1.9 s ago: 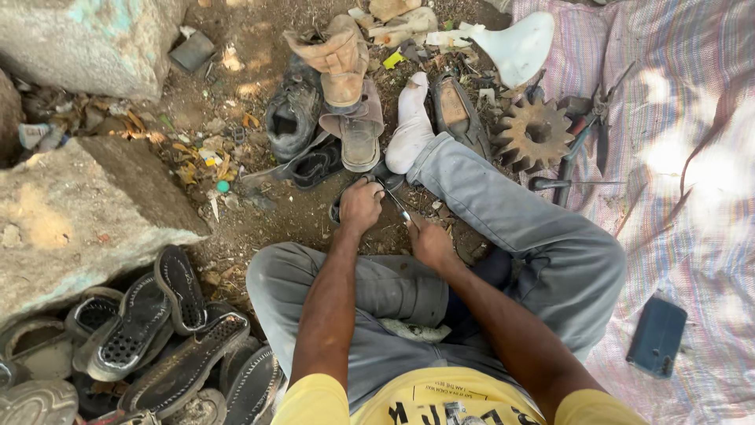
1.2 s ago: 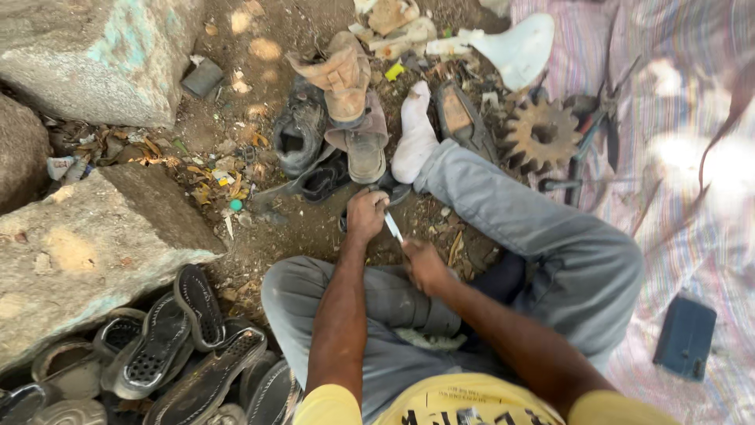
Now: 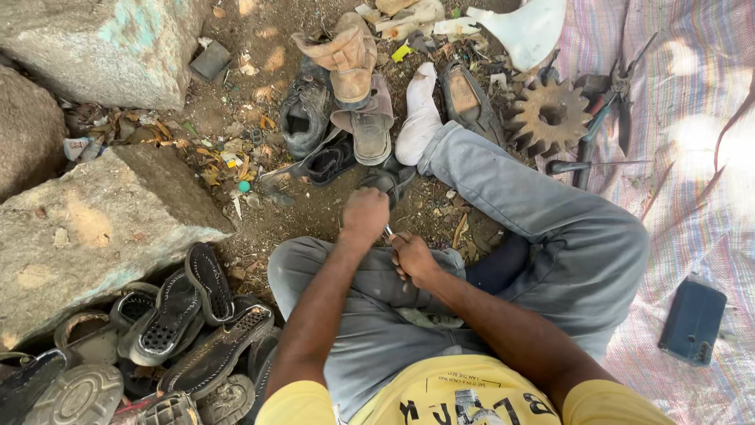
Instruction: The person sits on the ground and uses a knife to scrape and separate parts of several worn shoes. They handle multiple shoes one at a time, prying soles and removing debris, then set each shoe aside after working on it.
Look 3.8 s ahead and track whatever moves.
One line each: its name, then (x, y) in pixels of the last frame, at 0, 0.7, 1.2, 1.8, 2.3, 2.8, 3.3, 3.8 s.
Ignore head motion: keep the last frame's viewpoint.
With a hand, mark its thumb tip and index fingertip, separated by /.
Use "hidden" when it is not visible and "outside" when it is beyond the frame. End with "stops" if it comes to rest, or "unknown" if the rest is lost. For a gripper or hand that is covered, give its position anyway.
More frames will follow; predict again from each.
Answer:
knife: (389, 233) (417, 241) (430, 254) (424, 247) (426, 246) (429, 245) (414, 191) (417, 193)
black shoe upper with grey insole: (387, 184) (414, 187) (420, 188) (419, 185) (428, 180) (419, 189) (394, 177) (395, 180)
dark rubber shoe sole: (388, 194) (415, 206) (424, 211) (428, 211) (434, 205) (432, 217) (374, 205) (378, 209)
left hand: (383, 203)/(381, 202) (422, 208)/(416, 210) (431, 200)/(427, 200) (432, 190)/(424, 193) (450, 179)/(449, 177) (417, 221)/(414, 215) (393, 177)/(390, 179) (396, 178)/(391, 178)
right hand: (393, 241)/(387, 244) (412, 244)/(411, 253) (427, 260)/(429, 267) (419, 247)/(413, 258) (402, 229)/(396, 229) (425, 249)/(422, 256) (416, 199)/(422, 200) (419, 204)/(419, 197)

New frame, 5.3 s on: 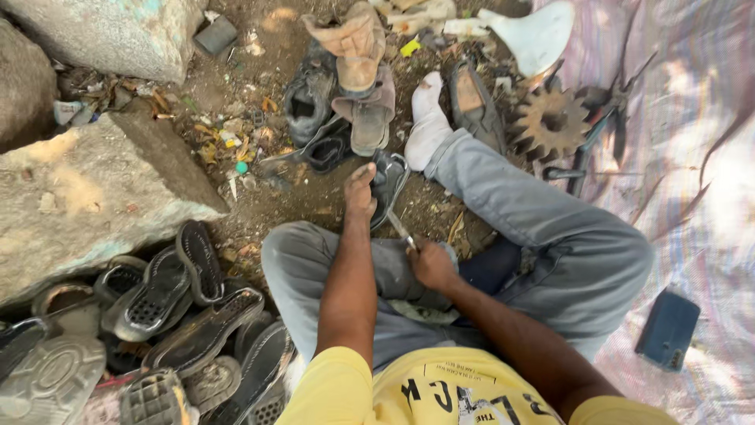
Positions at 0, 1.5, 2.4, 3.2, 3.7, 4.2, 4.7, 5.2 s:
knife: (402, 231) (405, 203) (397, 238) (391, 247) (414, 207) (396, 188) (407, 187) (391, 197)
black shoe upper with grey insole: (383, 179) (391, 164) (387, 169) (364, 175) (366, 170) (363, 174) stops
left hand: (371, 168)/(371, 167) (394, 188)/(389, 186) (379, 180)/(381, 178) (361, 193)/(343, 186) (381, 178)/(351, 172) (376, 181)/(357, 178) (370, 183)/(350, 179) (368, 184)/(347, 177)
right hand: (407, 253)/(413, 249) (413, 217)/(414, 218) (388, 241)/(394, 249) (396, 261)/(400, 259) (422, 226)/(426, 221) (397, 197)/(400, 190) (417, 201)/(415, 196) (401, 209)/(403, 207)

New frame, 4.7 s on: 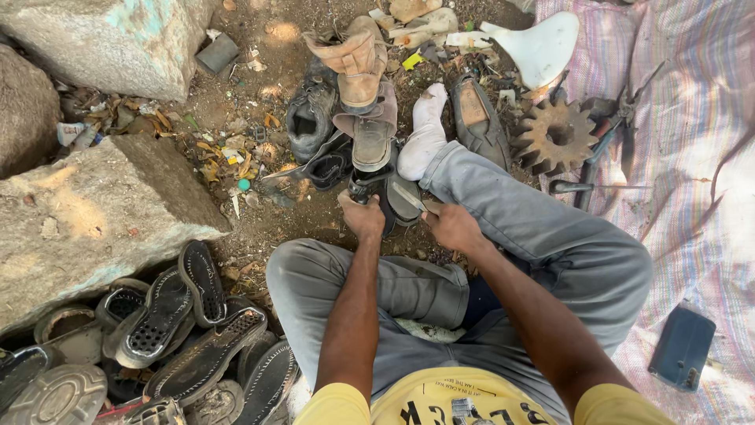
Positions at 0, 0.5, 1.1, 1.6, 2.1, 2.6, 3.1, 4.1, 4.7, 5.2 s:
knife: (414, 201) (397, 211) (403, 217) (434, 226) (420, 226) (432, 225) (448, 207) (435, 203) (451, 200) (440, 211)
black shoe upper with grey insole: (369, 187) (365, 187) (361, 187) (333, 197) (349, 199) (357, 193) (413, 265) hidden hidden hidden
dark rubber shoe sole: (403, 204) (398, 200) (397, 198) (406, 186) (406, 186) (406, 186) (406, 186) (406, 186) (404, 245) (396, 291)
left hand: (377, 196)/(356, 192) (375, 197)/(354, 190) (370, 192)/(349, 189) (360, 190)/(338, 188) (389, 199)/(377, 195) (389, 203)/(376, 200) (389, 276)/(394, 259) (409, 182)/(388, 176) (384, 262)/(382, 264) (366, 297)/(365, 294)
right hand: (424, 216)/(422, 210) (408, 223)/(410, 220) (410, 227)/(407, 219) (442, 239)/(447, 238) (432, 239)/(429, 230) (451, 242)/(443, 229) (459, 224)/(460, 210) (444, 222)/(450, 218) (461, 223)/(461, 211) (450, 233)/(447, 217)

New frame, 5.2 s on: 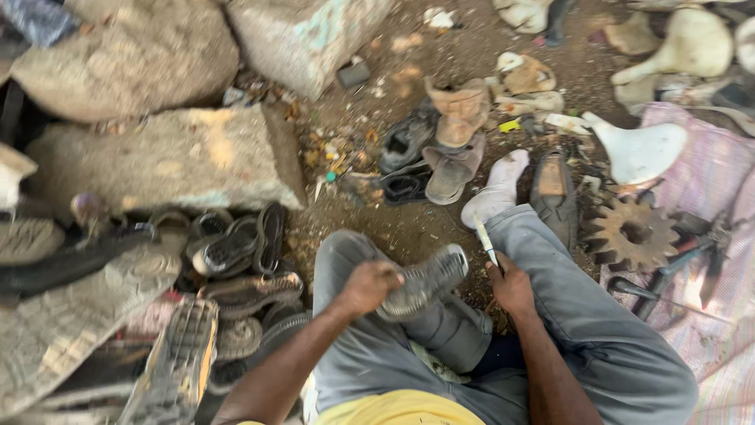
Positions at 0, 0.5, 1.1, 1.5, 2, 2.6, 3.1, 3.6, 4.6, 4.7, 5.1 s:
knife: (487, 242) (480, 238) (487, 239) (487, 239) (469, 237) (469, 241) (464, 217) (462, 225) (452, 243) (452, 239) (446, 246)
small black shoe: (406, 184) (406, 184) (436, 243) (458, 229) (459, 217) stops
left hand: (397, 277)/(397, 277) (375, 209)/(372, 200) (420, 248)/(419, 238) (445, 245)/(441, 232) (450, 231)/(447, 227) (451, 226)/(450, 223) (455, 224)/(451, 220) (456, 223)/(450, 219) (457, 217)/(454, 211) stops
right hand: (489, 264)/(492, 251) (483, 259)/(487, 247) (489, 259)/(493, 248) (488, 260)/(493, 250) (475, 263)/(479, 245) (473, 263)/(479, 247) (468, 244)/(475, 226) (465, 264)/(474, 242) (449, 255)/(451, 250) (449, 253)/(451, 251) (440, 260)/(444, 260)

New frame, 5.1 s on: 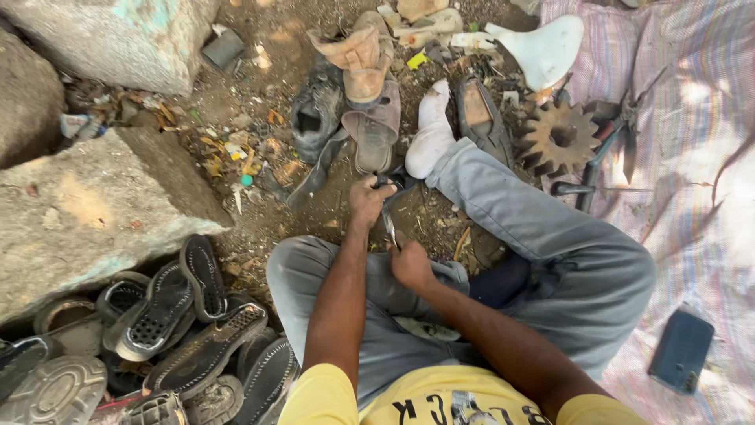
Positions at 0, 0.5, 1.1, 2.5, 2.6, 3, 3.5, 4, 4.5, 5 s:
knife: (390, 229) (406, 229) (416, 240) (429, 240) (434, 243) (431, 213) (438, 213) (432, 202) (425, 207) (417, 223)
small black shoe: (393, 184) (406, 198) (411, 201) (428, 195) (428, 195) (407, 188) (410, 190) (405, 187) (398, 186) (397, 186)
left hand: (394, 189)/(390, 185) (408, 194)/(406, 191) (414, 195)/(414, 191) (417, 212)/(420, 210) (422, 214)/(423, 214) (418, 191)/(411, 193) (428, 191)/(422, 193) (418, 191)/(412, 190) (410, 189)/(404, 185) (406, 188)/(401, 187)
right hand: (390, 247)/(394, 243) (400, 241)/(403, 238) (409, 268)/(424, 242) (430, 260)/(430, 244) (435, 263)/(436, 243) (439, 233)/(440, 221) (436, 222)/(434, 205) (435, 215)/(434, 199) (430, 221)/(430, 211) (424, 242)/(429, 230)

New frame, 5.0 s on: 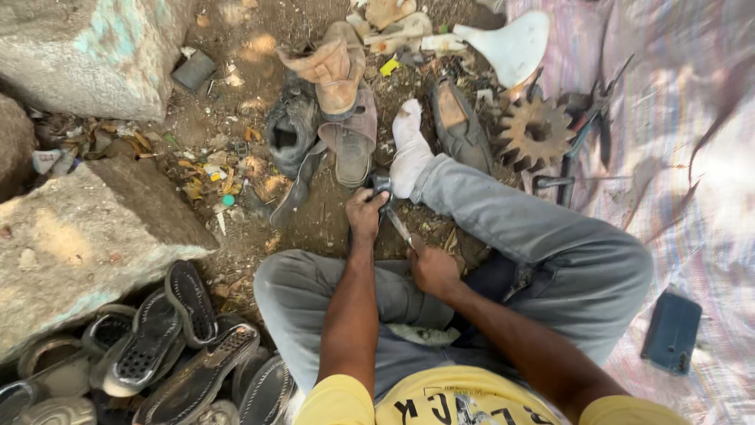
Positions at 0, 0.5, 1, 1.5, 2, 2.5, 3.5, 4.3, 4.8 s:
knife: (401, 229) (393, 224) (394, 230) (395, 244) (400, 231) (418, 223) (406, 222) (410, 238) (409, 248)
small black shoe: (379, 192) (378, 192) (377, 190) (385, 191) (392, 197) (404, 201) (396, 179) (393, 178) (389, 183)
left hand: (388, 194)/(383, 193) (382, 194)/(380, 191) (378, 190)/(377, 188) (391, 199)/(382, 189) (385, 227)/(381, 220) (388, 208)/(391, 203) (390, 200)/(385, 198) (400, 198)/(399, 197) (396, 200)/(397, 195)
right hand: (409, 248)/(414, 234) (398, 245)/(402, 238) (396, 253)/(401, 252) (397, 255)/(400, 243) (407, 246)/(407, 237) (415, 231)/(415, 220) (412, 235)/(414, 227) (410, 253)/(412, 247) (411, 265)/(412, 258)

